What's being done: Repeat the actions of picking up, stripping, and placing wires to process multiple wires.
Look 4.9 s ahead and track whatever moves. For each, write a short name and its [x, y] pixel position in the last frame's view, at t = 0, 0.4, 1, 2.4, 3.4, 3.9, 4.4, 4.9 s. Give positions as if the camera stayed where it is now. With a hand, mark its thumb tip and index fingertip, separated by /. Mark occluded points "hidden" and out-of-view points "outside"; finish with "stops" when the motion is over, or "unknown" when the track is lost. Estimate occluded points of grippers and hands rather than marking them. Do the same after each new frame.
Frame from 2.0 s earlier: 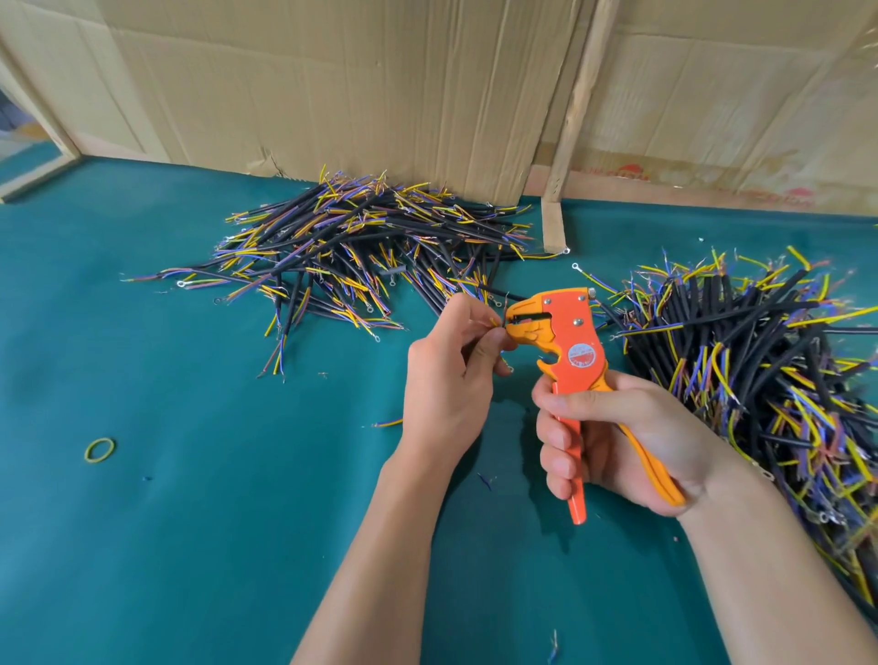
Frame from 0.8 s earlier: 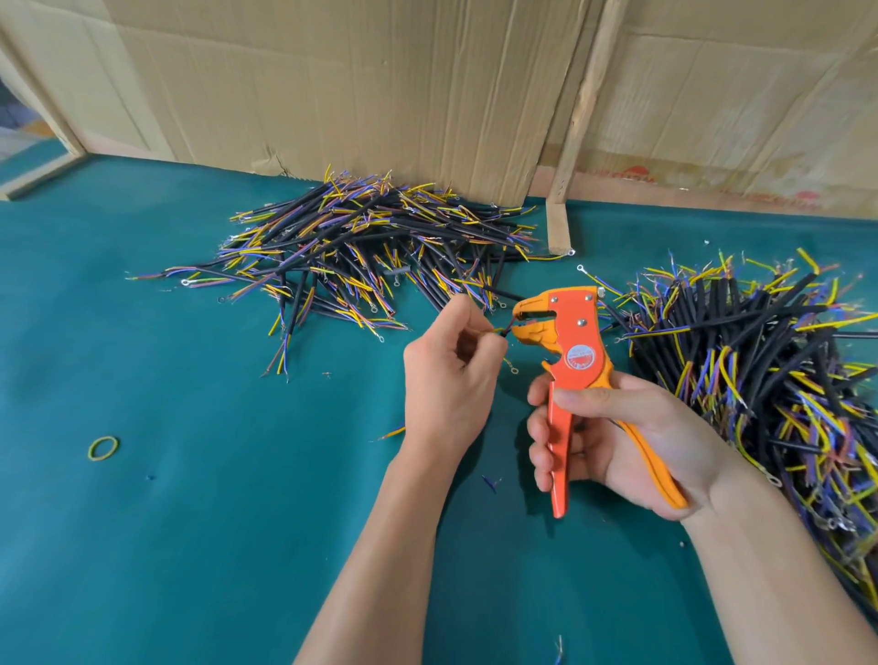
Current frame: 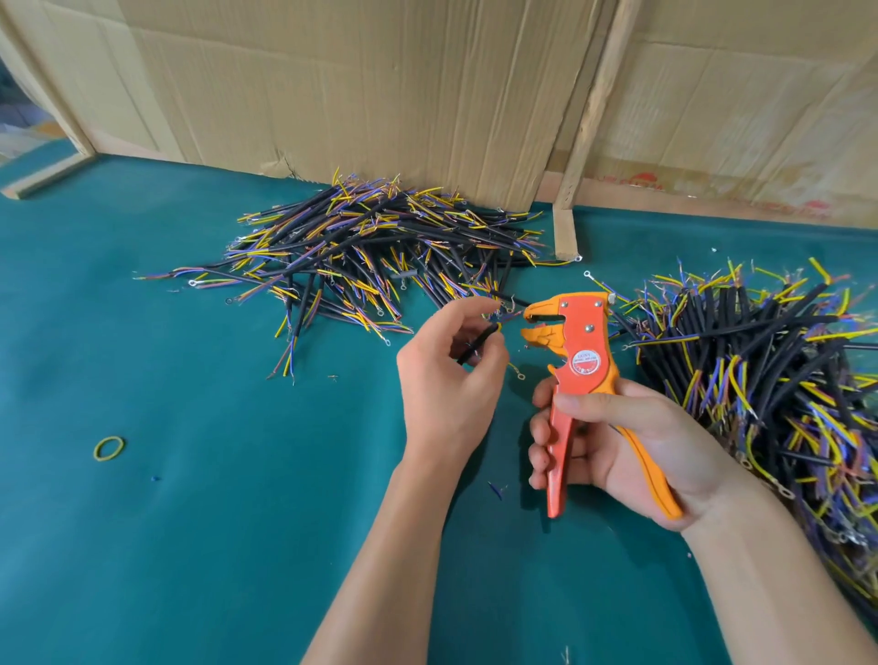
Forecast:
orange wire stripper: [586, 373] [590, 376] [596, 378] [598, 360] [584, 373] [586, 374] [568, 380] [582, 377]
left hand: [486, 342]/[496, 314] [496, 346]/[511, 332] [494, 348]/[512, 334] [472, 324]/[485, 312] [486, 334]/[507, 325] [486, 333]/[504, 325] [510, 319]/[515, 322] [475, 321]/[475, 330]
right hand: [549, 419]/[532, 402] [551, 426]/[537, 412] [550, 415]/[553, 418] [552, 399]/[537, 385] [537, 402]/[540, 407] [536, 401]/[545, 414] [517, 415]/[533, 423] [532, 405]/[543, 416]

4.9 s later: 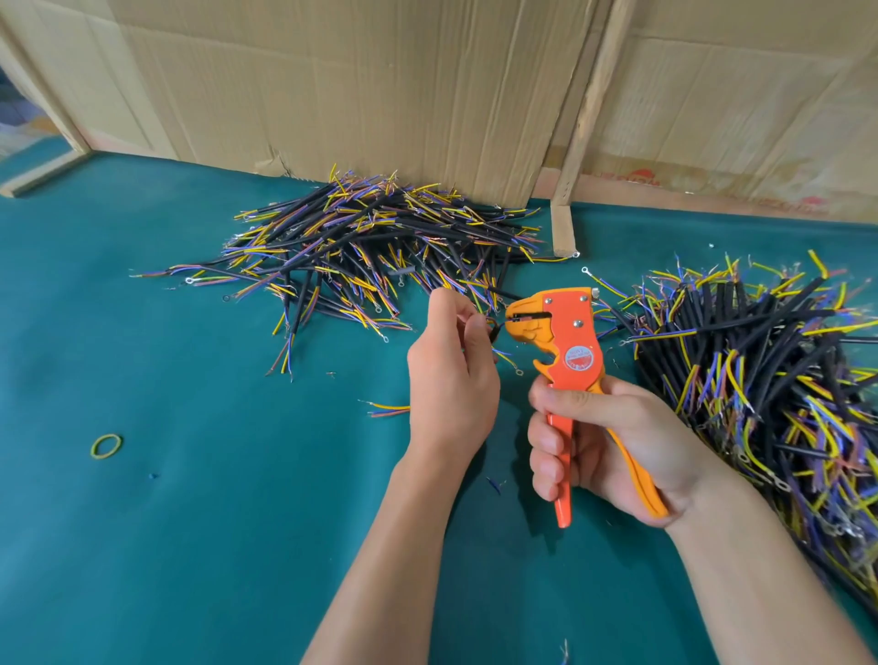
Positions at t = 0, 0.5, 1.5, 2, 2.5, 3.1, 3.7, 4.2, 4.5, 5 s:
black cable with colored wire ends: [466, 343] [472, 351] [478, 351] [473, 350] [478, 351] [476, 351] [476, 351] [478, 324] hidden hidden
left hand: [472, 316]/[472, 325] [476, 321]/[474, 336] [479, 329]/[478, 341] [473, 325]/[472, 340] [479, 326]/[476, 341] [477, 327]/[474, 340] [478, 331]/[476, 344] [481, 308]/[488, 297] unknown
right hand: [529, 399]/[540, 410] [532, 409]/[539, 414] [539, 402]/[552, 419] [540, 400]/[544, 417] [534, 414]/[541, 422] [532, 408]/[544, 412] [521, 402]/[565, 422] [542, 394]/[533, 379] unknown

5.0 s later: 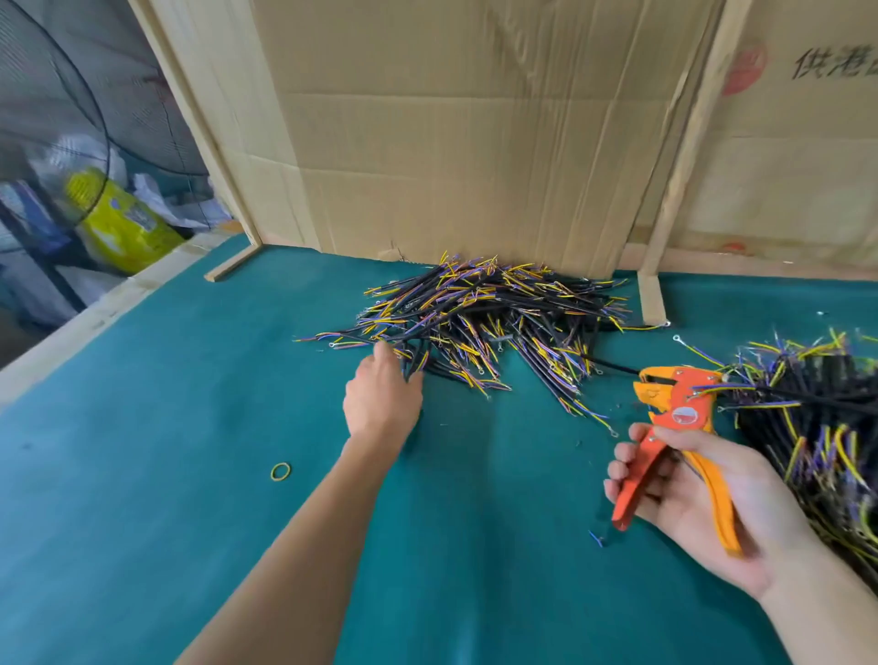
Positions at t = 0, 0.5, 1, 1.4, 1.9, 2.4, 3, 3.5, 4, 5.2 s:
orange wire stripper: [682, 425] [616, 438] [599, 370] [587, 373] [588, 368] [593, 367] [587, 365] [585, 368] [582, 368] [545, 374]
black cable with colored wire ends: [409, 365] [407, 445] [506, 422] [499, 399] [496, 397] [502, 394] [497, 380] [491, 381] [486, 386] [462, 366]
left hand: [415, 374]/[397, 373] [408, 456]/[403, 466] [514, 432]/[506, 424] [516, 387]/[519, 397] [513, 393]/[520, 383] [517, 390]/[527, 372] [508, 381]/[522, 366] [501, 382]/[520, 365] [497, 378]/[524, 354] [485, 350]/[488, 351]
right hand: [654, 434]/[628, 433] [599, 471]/[554, 453] [551, 388]/[532, 363] [545, 391]/[522, 366] [550, 384]/[525, 360] [558, 381]/[530, 361] [551, 383]/[525, 359] [550, 384]/[522, 363] [547, 386]/[521, 362] [527, 389]/[491, 392]

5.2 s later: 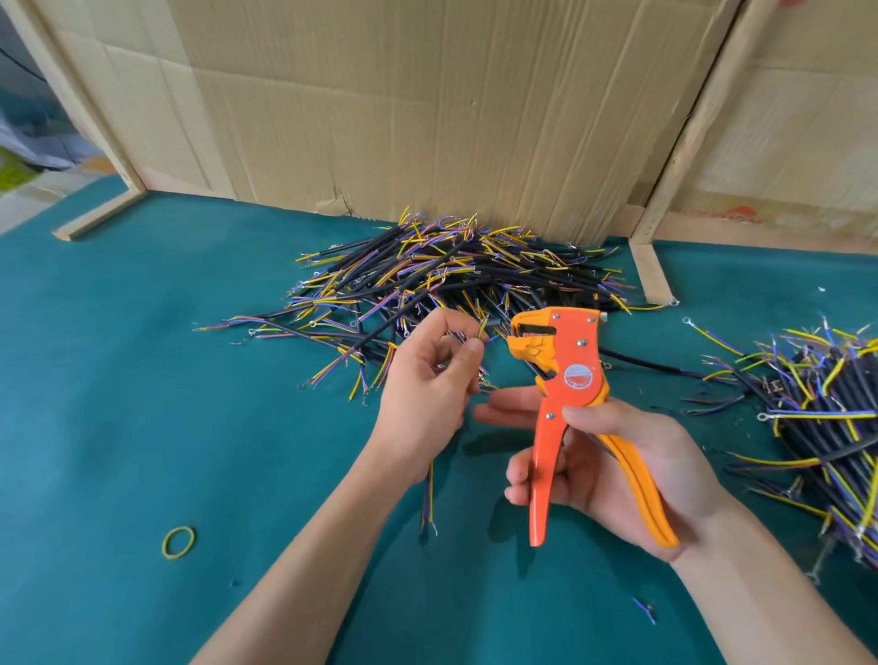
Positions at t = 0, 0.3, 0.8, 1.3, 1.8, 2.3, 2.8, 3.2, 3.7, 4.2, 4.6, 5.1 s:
orange wire stripper: [576, 389] [573, 393] [568, 400] [566, 406] [573, 405] [578, 403] [577, 393] [572, 392] [571, 394] [567, 401] [577, 400] [581, 399]
left hand: [472, 344]/[479, 347] [472, 344]/[475, 344] [475, 353]/[482, 354] [474, 355]/[482, 360] [478, 352]/[484, 355] [483, 350]/[483, 352] [478, 346]/[485, 342] [458, 344]/[484, 335] [470, 349]/[490, 343] [476, 350]/[494, 342] stops
right hand: [561, 419]/[490, 408] [553, 432]/[494, 418] [543, 444]/[490, 424] [533, 447]/[487, 434] [537, 420]/[495, 441] [536, 410]/[545, 446] [528, 418]/[530, 427] [531, 421]/[520, 416] [531, 424]/[519, 420] [525, 429]/[519, 431] [531, 414]/[535, 439] [533, 419]/[545, 441]

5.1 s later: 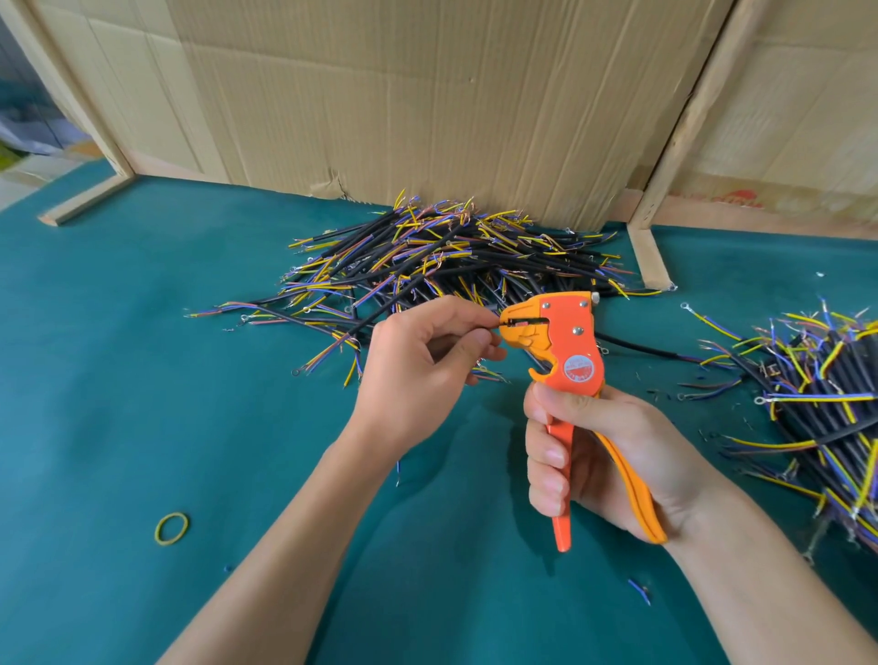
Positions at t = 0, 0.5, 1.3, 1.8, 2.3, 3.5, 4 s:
orange wire stripper: [579, 381] [587, 377] [613, 360] [625, 353] [613, 357] [603, 364] [599, 364]
black cable with colored wire ends: hidden hidden hidden [360, 330] [501, 370] [487, 430] [462, 423]
left hand: [479, 335]/[497, 326] [477, 338]/[494, 322] outside/[876, 267] [344, 345]/[331, 358] [486, 396]/[486, 407] [512, 383]/[522, 375] [482, 385]/[504, 355]
right hand: [530, 401]/[543, 424] [550, 402]/[534, 410] unknown

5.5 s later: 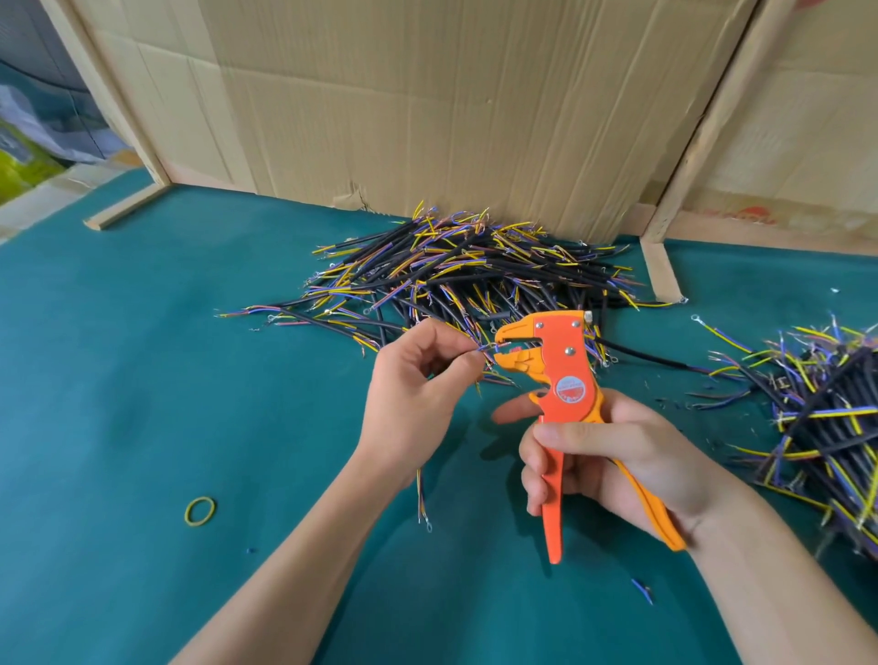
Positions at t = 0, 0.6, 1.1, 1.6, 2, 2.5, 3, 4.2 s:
orange wire stripper: [571, 402] [580, 396] [614, 375] [584, 382] [578, 383] [610, 368] [559, 396] [563, 398]
black cable with colored wire ends: [431, 373] [434, 374] [423, 365] [448, 379] [452, 376] [463, 390] [425, 362] [441, 375]
left hand: [477, 356]/[474, 362] [479, 360]/[475, 364] [449, 352]/[473, 339] [477, 369]/[496, 359] [508, 392]/[484, 374] [506, 387]/[495, 370] [459, 345]/[455, 353] [476, 359]/[479, 365]
right hand: [529, 435]/[497, 424] [530, 401]/[506, 424] [577, 387]/[532, 376] [542, 407]/[498, 373] [537, 411]/[494, 372] [597, 374]/[519, 360] [526, 430]/[484, 409] [515, 423]/[485, 415]

